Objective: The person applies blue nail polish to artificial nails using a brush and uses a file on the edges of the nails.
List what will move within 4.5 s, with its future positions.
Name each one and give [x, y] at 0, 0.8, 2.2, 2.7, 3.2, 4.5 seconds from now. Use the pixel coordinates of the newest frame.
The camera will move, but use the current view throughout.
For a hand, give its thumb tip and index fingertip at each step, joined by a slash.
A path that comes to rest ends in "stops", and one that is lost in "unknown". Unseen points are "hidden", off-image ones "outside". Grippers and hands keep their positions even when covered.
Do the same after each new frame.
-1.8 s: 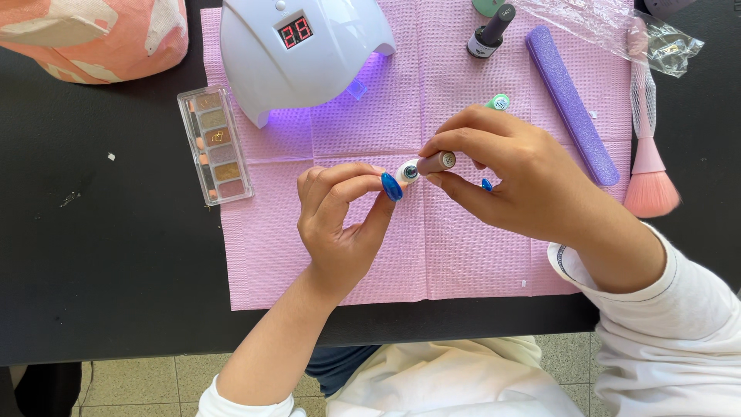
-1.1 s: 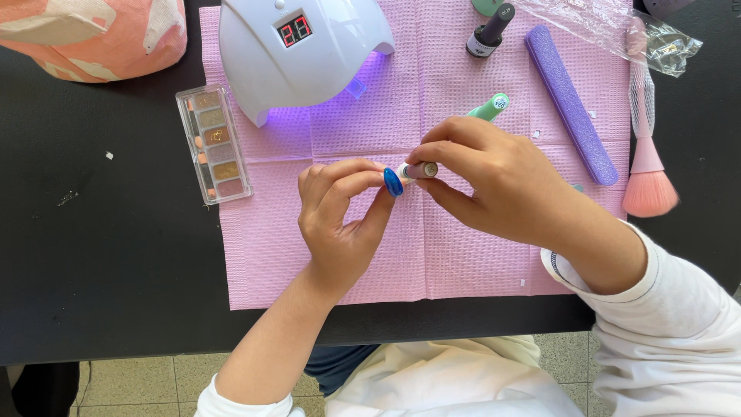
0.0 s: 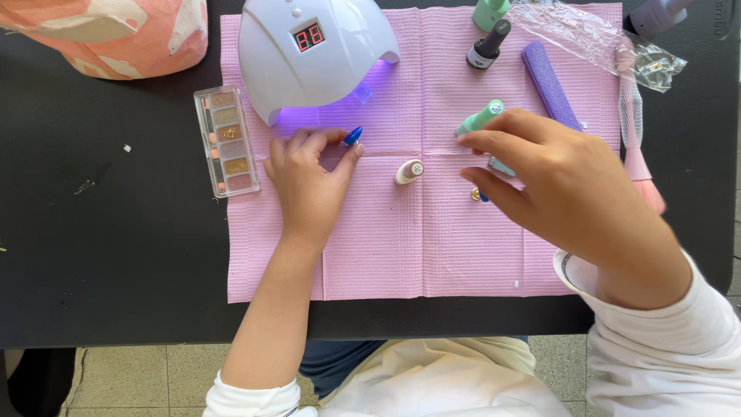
blue artificial nail on gold stand: [479, 195] [480, 198] [410, 207] [392, 196] [396, 198] [403, 202]
brown nail polish brush cap: [413, 169] [413, 169] [413, 169] [415, 170] [417, 172] [435, 160]
left hand: [360, 146]/[348, 137] [428, 238]/[428, 231] [421, 207]/[413, 200] [400, 196]/[394, 189] [401, 198]/[398, 189] [404, 204]/[403, 192]
right hand: [472, 168]/[467, 143] [481, 207]/[478, 194] [434, 187]/[428, 165] [415, 175]/[414, 162] [414, 177]/[413, 162] [431, 168]/[428, 149]

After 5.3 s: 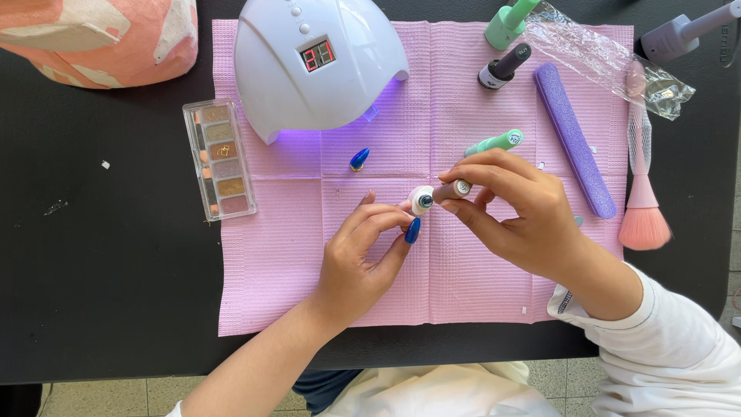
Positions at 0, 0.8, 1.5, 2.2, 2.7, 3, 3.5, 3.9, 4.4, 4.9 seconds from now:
blue artificial nail on gold stand: [412, 231] [423, 245] [424, 249] [425, 248] [427, 247] [428, 249] [428, 248] [428, 249] [428, 249] [423, 246]
brown nail polish brush cap: [450, 191] [463, 217] [460, 226] [458, 230] [467, 217] [461, 228] [465, 219] [469, 218] [475, 221] [495, 217]
left hand: [412, 232]/[414, 222] [417, 244]/[418, 236] stops
right hand: [445, 197]/[442, 180] [460, 230]/[460, 202] [459, 237]/[452, 212] [454, 244]/[447, 217] [465, 228]/[459, 204] [457, 239]/[449, 215] [462, 230]/[456, 207] [467, 230]/[458, 205] [473, 230]/[466, 207] [497, 229]/[496, 194]

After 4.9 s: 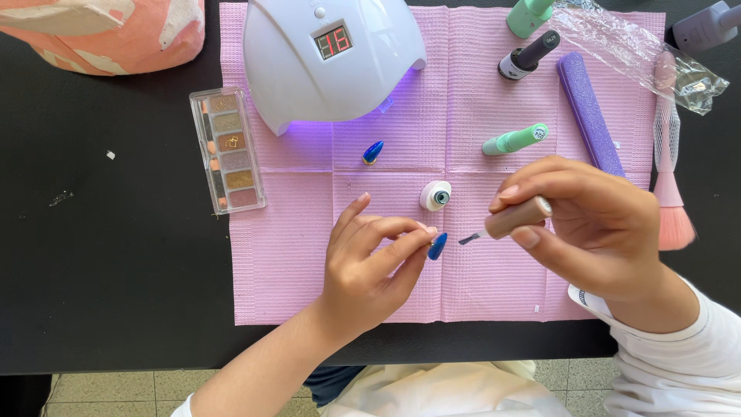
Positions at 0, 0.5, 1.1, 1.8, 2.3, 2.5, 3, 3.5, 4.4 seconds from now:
brown nail polish brush cap: [515, 218] [482, 225] [492, 207] [481, 232] [476, 233] [489, 222] [477, 235] [484, 234] [494, 219]
left hand: [429, 235]/[432, 237] [433, 251]/[430, 241] [430, 246]/[431, 240] [426, 239]/[431, 234] [430, 238]/[436, 235] [430, 239]/[435, 236] [431, 239]/[438, 238] [428, 244]/[430, 235] [432, 246]/[432, 237]
right hand: [517, 230]/[517, 194] [483, 239]/[479, 208] [493, 220]/[490, 190] [481, 243]/[469, 218] [474, 243]/[463, 219] [488, 231]/[477, 209] [477, 243]/[465, 219] [487, 244]/[476, 220] [495, 230]/[488, 206]

